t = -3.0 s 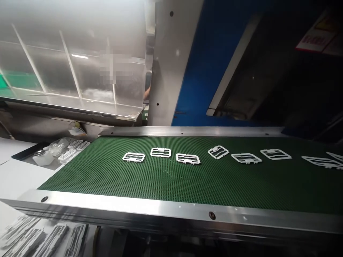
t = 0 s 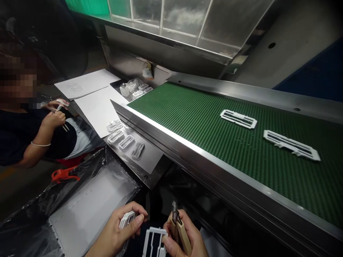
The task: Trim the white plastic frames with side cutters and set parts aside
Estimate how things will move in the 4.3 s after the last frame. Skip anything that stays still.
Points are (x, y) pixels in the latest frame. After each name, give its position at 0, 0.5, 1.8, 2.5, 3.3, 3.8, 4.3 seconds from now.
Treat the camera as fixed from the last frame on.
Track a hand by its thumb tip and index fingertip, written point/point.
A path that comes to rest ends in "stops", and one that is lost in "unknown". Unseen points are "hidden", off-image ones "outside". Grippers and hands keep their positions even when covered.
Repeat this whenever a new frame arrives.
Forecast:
side cutters with beige handles: (178, 227) (169, 225) outside outside (197, 238) (188, 247) (188, 256)
stack of white plastic frames: (127, 220) (139, 236) (143, 247) (151, 247) (147, 243) (147, 250) outside
white plastic frame: (155, 243) outside outside outside (157, 254) outside outside
left hand: (146, 215)/(149, 218) (160, 242)/(157, 244) (163, 242)/(157, 256) (164, 245)/outside (163, 240)/(171, 227) (150, 237)/(167, 233) (152, 249)/(169, 246)
right hand: (167, 237)/(167, 228) (161, 249)/(162, 231) outside/(188, 243) outside/(189, 236) (202, 250)/(196, 242) outside/(185, 228) outside/(194, 254)

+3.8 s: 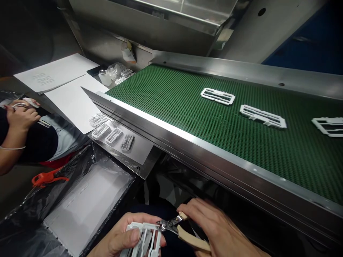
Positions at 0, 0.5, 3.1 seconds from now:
side cutters with beige handles: (180, 228) (181, 236) (164, 222)
stack of white plastic frames: (137, 241) (140, 248) (138, 228)
white plastic frame: (151, 241) (153, 249) (150, 228)
left hand: (139, 229)/(159, 220) (142, 240)/(161, 231) (149, 198)/(149, 200)
right hand: (208, 247)/(177, 212) (200, 237)/(187, 233) (154, 252)/(156, 222)

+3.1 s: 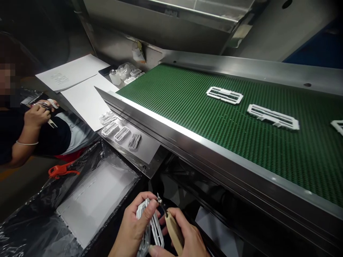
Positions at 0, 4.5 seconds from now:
side cutters with beige handles: (170, 223) (175, 229)
right hand: (159, 252)/(162, 223) (163, 247)/(162, 233)

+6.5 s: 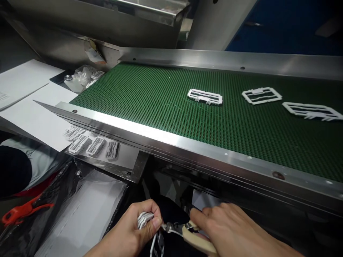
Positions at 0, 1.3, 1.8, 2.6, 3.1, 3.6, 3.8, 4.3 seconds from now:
side cutters with beige handles: hidden (183, 221) (183, 224) (180, 222) (181, 222) (187, 208) (176, 223) (178, 215)
stack of white plastic frames: (145, 220) (140, 242) (141, 244) (141, 243) (141, 243) (141, 237) (142, 235) (139, 231)
white plastic frame: (157, 244) (155, 237) (155, 242) (157, 239) (158, 239) (162, 230) (163, 223) (163, 220)
left hand: (166, 214)/(158, 227) (150, 221)/(166, 246) (150, 224)/(168, 246) (152, 221)/(175, 230) (153, 221)/(174, 221) (153, 209)/(163, 203) (156, 202)/(160, 197) (146, 189)/(157, 191)

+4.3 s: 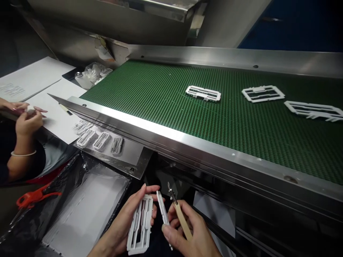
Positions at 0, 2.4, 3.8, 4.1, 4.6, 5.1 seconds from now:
side cutters with beige handles: (179, 213) hidden (144, 185) (145, 163) (136, 150) (138, 150)
stack of white plastic frames: (140, 225) (127, 189) (112, 192) (110, 195) (107, 196) (120, 195)
left hand: (148, 185)/(159, 188) (114, 172)/(125, 171) (109, 182)/(117, 173) (108, 184)/(115, 176) (111, 190)/(110, 181) (127, 195)/(124, 184)

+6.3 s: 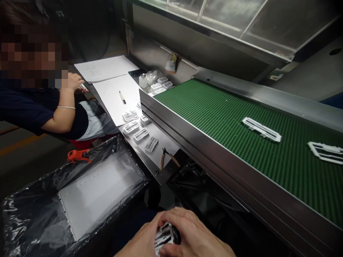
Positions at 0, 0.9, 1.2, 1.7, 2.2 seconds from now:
stack of white plastic frames: (164, 238) (150, 230) (155, 236) (152, 203) (143, 148)
right hand: (169, 251)/(159, 226) (176, 212)/(178, 201) (159, 216)/(165, 208) (152, 200)/(154, 190) (152, 157)/(155, 152)

